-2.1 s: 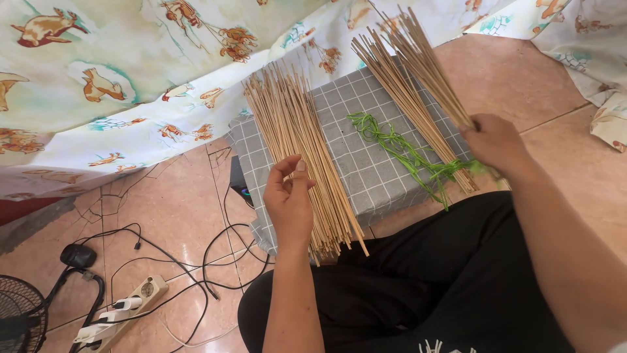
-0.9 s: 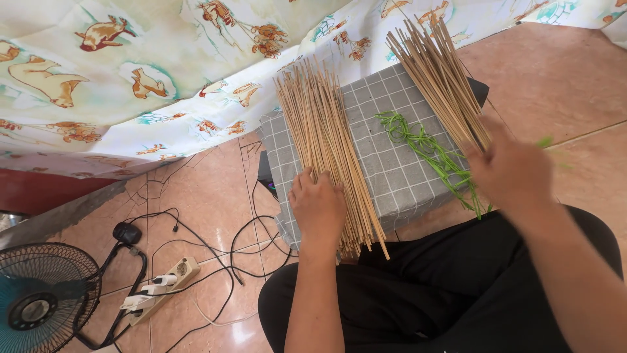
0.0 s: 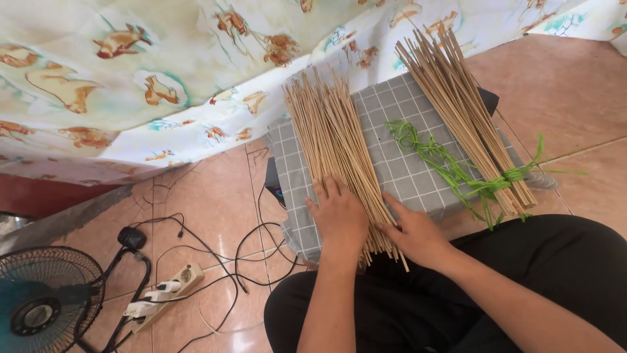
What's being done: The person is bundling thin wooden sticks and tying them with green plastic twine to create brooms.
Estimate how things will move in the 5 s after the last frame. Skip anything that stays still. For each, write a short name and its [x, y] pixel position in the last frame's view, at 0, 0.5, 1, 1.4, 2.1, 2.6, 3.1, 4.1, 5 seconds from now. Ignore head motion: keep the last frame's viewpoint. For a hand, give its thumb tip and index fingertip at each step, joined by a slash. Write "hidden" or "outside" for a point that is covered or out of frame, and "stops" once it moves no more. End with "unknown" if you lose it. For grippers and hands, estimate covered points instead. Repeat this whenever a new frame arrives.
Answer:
pile of loose wooden sticks: [340, 165] [344, 165] [343, 165] [339, 166] [328, 164] stops
left hand: [350, 203]/[336, 178] [362, 201]/[353, 178] [356, 202]/[354, 184] [357, 202]/[357, 188] [375, 218]/[366, 194] [366, 207]/[364, 193] [371, 210]/[373, 197] [377, 179]/[345, 170] [402, 183]/[389, 178]
right hand: [380, 225]/[385, 197] [382, 226]/[392, 192] [379, 222]/[400, 182] [378, 226]/[404, 185] [376, 223]/[398, 183] [391, 230]/[395, 201] [389, 216]/[403, 182] [391, 228]/[396, 183] [389, 242]/[390, 193]

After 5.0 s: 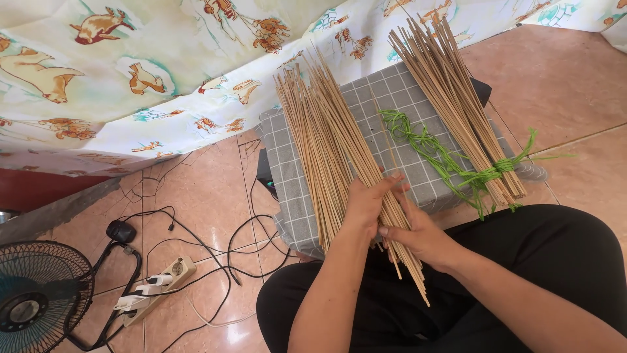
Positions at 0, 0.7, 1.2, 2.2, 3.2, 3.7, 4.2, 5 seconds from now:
bundle of wooden sticks: [364, 167] [362, 153] [445, 104] [403, 109] [422, 111] [362, 113] [368, 113] [348, 106]
bunch of green plastic twine: [427, 146] [427, 146] [427, 146] [427, 146] [427, 146] [427, 146] [401, 123] [407, 182]
left hand: [397, 174]/[384, 170] [388, 169]/[383, 164] [425, 181]/[414, 159] [403, 159]/[394, 168] [406, 170]/[399, 169] [396, 175]/[399, 164] [400, 175]/[400, 172] [370, 155]/[369, 156]
right hand: [384, 234]/[385, 185] [395, 220]/[392, 204] [393, 191]/[423, 48] [360, 154]/[366, 131] [371, 154]/[371, 133] [437, 111]/[440, 75] [396, 134]/[398, 135] [451, 115]/[451, 97]

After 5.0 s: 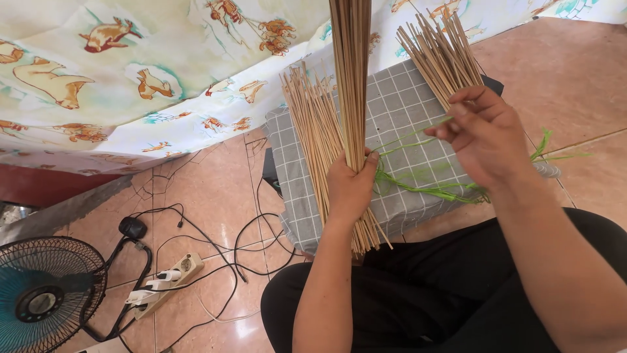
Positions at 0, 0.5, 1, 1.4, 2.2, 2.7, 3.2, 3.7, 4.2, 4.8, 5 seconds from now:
bundle of wooden sticks: [353, 108] [330, 109] [334, 107] [310, 104] [295, 101] [281, 112] [301, 162] [274, 191] [297, 222] [288, 193] [271, 191]
strand of green plastic twine: [431, 127] [497, 113] [494, 107] [469, 137] [399, 193] [402, 160] [405, 127] [408, 93] [380, 141] [357, 132] [353, 116]
left hand: [374, 157]/[374, 158] [360, 152]/[359, 152] [359, 157]/[359, 157] [369, 159]/[370, 155] [390, 158]/[395, 168] [395, 158]/[400, 164] [395, 180]/[396, 159] [346, 177]/[347, 177] [402, 200]/[383, 157] [366, 160]/[362, 152] [362, 143]/[351, 146]
right hand: [456, 117]/[456, 99] [587, 81]/[569, 80] [546, 90]/[538, 90] [468, 129]/[467, 116] [383, 214]/[380, 198] [378, 199]/[394, 194] [398, 188]/[416, 182] [449, 145]/[435, 126] [414, 166]/[411, 157] [404, 178]/[393, 165] [384, 180]/[399, 140]

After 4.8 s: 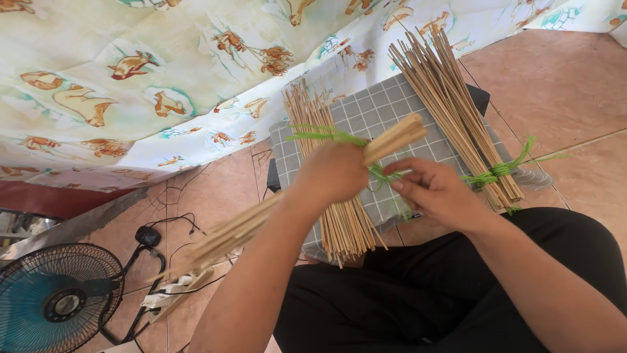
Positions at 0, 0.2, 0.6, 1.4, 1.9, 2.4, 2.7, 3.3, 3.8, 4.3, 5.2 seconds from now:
bundle of wooden sticks: [289, 198] [274, 196] [264, 191] [203, 177] [285, 212] [255, 209] [304, 217] [289, 215] [275, 218] [278, 221] [309, 220]
strand of green plastic twine: [353, 141] [348, 127] [336, 107] [363, 143] [384, 182] [382, 177] [404, 198] [415, 213] [397, 201] [387, 203] [427, 240]
left hand: [361, 167]/[359, 160] [357, 152]/[348, 154] [346, 133]/[340, 138] [319, 134]/[316, 141] [352, 185]/[351, 195] [348, 186]/[343, 194] [377, 199]/[373, 200] [387, 203]/[382, 210] [369, 199]/[365, 206] [362, 196]/[359, 202] [404, 216]/[399, 219]
right hand: [396, 184]/[386, 172] [378, 185]/[391, 149] [360, 191]/[361, 155] [390, 208]/[378, 195] [375, 145]/[371, 143] [419, 206]/[414, 194] [401, 180]/[391, 177] [420, 155]/[413, 142] [463, 221]/[440, 203] [428, 286]/[426, 272] [435, 179]/[436, 173]

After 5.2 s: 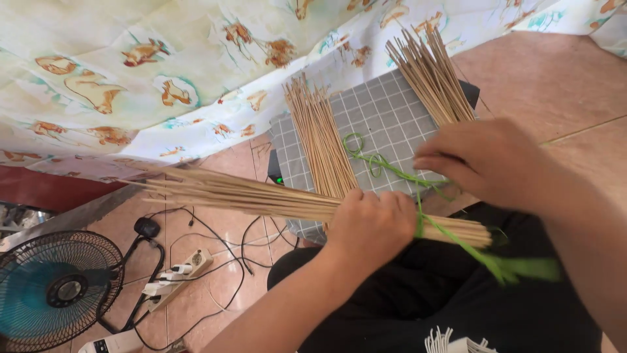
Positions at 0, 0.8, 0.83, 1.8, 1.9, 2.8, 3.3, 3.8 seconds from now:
bundle of wooden sticks: [309, 206] [307, 231] [301, 230] [374, 239] [374, 233] [372, 250] [371, 233] [372, 233]
strand of green plastic twine: [419, 224] [407, 208] [401, 204] [396, 181] [397, 175] [398, 187] [391, 186] [392, 179]
left hand: [398, 201]/[393, 204] [381, 208]/[379, 202] [376, 206]/[374, 200] [393, 162]/[397, 181] [389, 162]/[390, 174] [397, 173]/[400, 171] [382, 174]/[379, 172] [379, 174]/[394, 172]
right hand: [427, 167]/[428, 162] [396, 183]/[396, 190] [398, 198]/[393, 196] [410, 181]/[403, 185] [413, 170]/[402, 173] [387, 180]/[379, 175] [393, 179]/[384, 178] [386, 189]/[380, 186]

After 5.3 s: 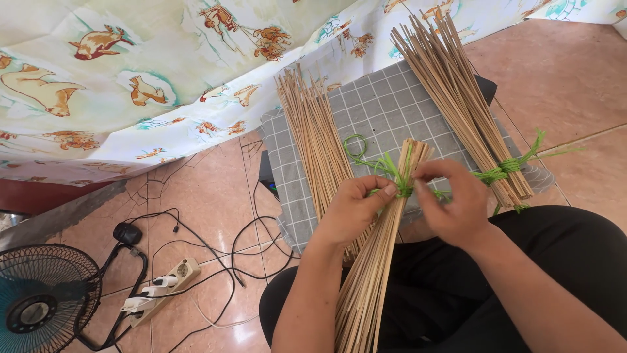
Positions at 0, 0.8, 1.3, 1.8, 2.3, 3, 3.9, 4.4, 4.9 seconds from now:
bundle of wooden sticks: [376, 250] [380, 251] [381, 252] [406, 251] [544, 111] [467, 98] stops
strand of green plastic twine: [404, 188] [407, 189] [402, 190] [448, 180] outside hidden [502, 143] stops
bunch of green plastic twine: [370, 162] [370, 162] [370, 162] [370, 162] [370, 162] [370, 162] [399, 143] stops
left hand: [392, 188]/[398, 190] [401, 186]/[404, 187] [379, 180]/[381, 161] [405, 169]/[378, 130] [277, 169]/[280, 167] [327, 178]/[308, 172] [356, 192]/[314, 166] [358, 190]/[312, 164] [342, 190]/[306, 162]
right hand: [413, 181]/[414, 171] [420, 197]/[426, 220] [435, 198]/[448, 209] [440, 194]/[432, 183] [607, 189]/outside [487, 138]/[500, 118] [393, 179]/[409, 143] [395, 195]/[404, 160] [403, 187]/[414, 154]

